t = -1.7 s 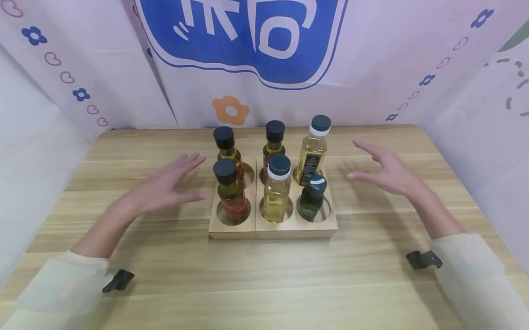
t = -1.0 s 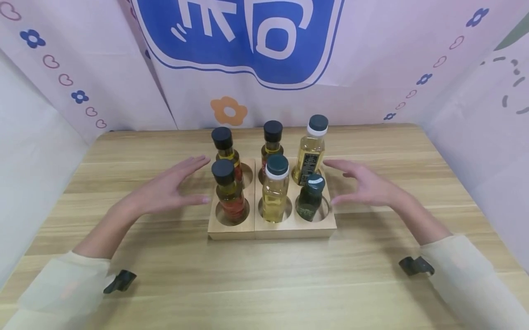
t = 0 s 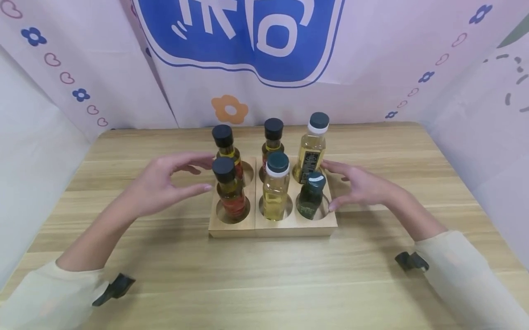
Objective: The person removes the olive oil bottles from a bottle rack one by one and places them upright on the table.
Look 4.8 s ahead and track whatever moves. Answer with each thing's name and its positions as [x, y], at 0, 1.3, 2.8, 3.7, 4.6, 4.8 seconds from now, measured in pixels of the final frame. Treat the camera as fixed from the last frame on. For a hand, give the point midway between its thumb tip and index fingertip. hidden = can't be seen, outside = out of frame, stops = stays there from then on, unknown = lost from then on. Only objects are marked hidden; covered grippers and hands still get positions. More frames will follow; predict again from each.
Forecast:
black-capped olive oil bottle with red label: [231, 192] [230, 190] [227, 185] [225, 182] [218, 171] [213, 169]
left hand: [207, 173] [225, 168] [219, 158] [217, 148] [207, 135] [199, 129]

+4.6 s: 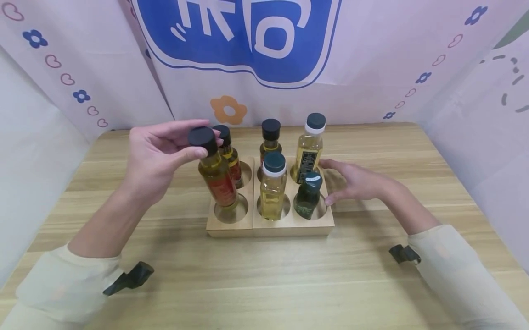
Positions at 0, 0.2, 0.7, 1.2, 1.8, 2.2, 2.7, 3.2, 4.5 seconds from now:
black-capped olive oil bottle with red label: [216, 171] [212, 168] [198, 163] [187, 157] [180, 147] [175, 140] [173, 138] stops
left hand: [204, 136] [196, 129] [179, 120] [165, 114] [158, 104] [155, 101] stops

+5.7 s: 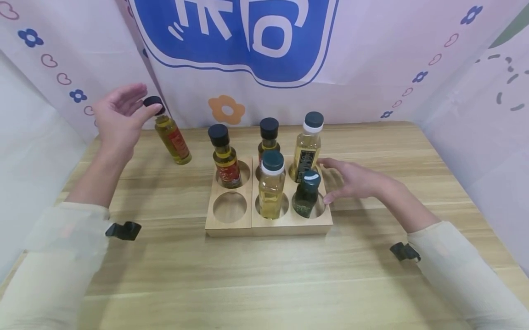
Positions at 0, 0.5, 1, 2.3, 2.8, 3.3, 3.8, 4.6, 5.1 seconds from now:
left hand: [147, 95] [152, 98] [175, 114] [216, 135] [219, 134] [219, 133] [219, 133] [220, 131] [219, 127]

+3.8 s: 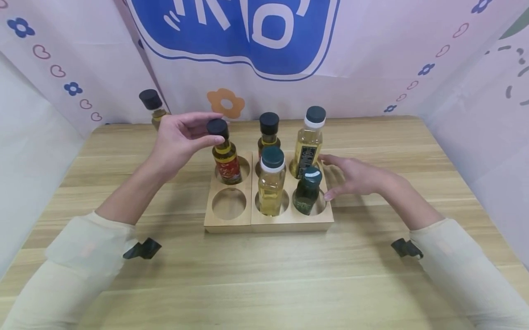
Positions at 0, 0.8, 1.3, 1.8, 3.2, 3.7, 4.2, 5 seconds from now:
black-capped olive oil bottle with red label: [224, 151] [226, 151] [225, 149] [222, 147] [218, 137] [218, 132] [211, 123] [204, 114]
left hand: [218, 128] [219, 126] [217, 122] [213, 117] [207, 102] [203, 94] [195, 81] [187, 73]

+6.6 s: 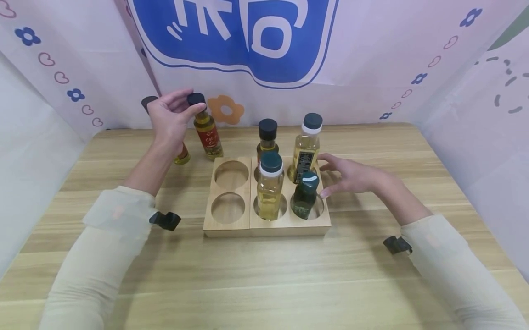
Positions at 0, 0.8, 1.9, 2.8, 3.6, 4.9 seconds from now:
left hand: [193, 96] [194, 97] [191, 95] [192, 94] [192, 86] [242, 118]

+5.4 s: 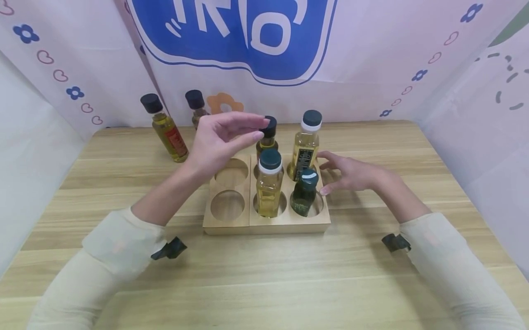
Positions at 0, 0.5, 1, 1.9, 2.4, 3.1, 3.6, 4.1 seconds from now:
left hand: [256, 128] [265, 151] [269, 163] [268, 161] [270, 159] [269, 155] [270, 153] [270, 146]

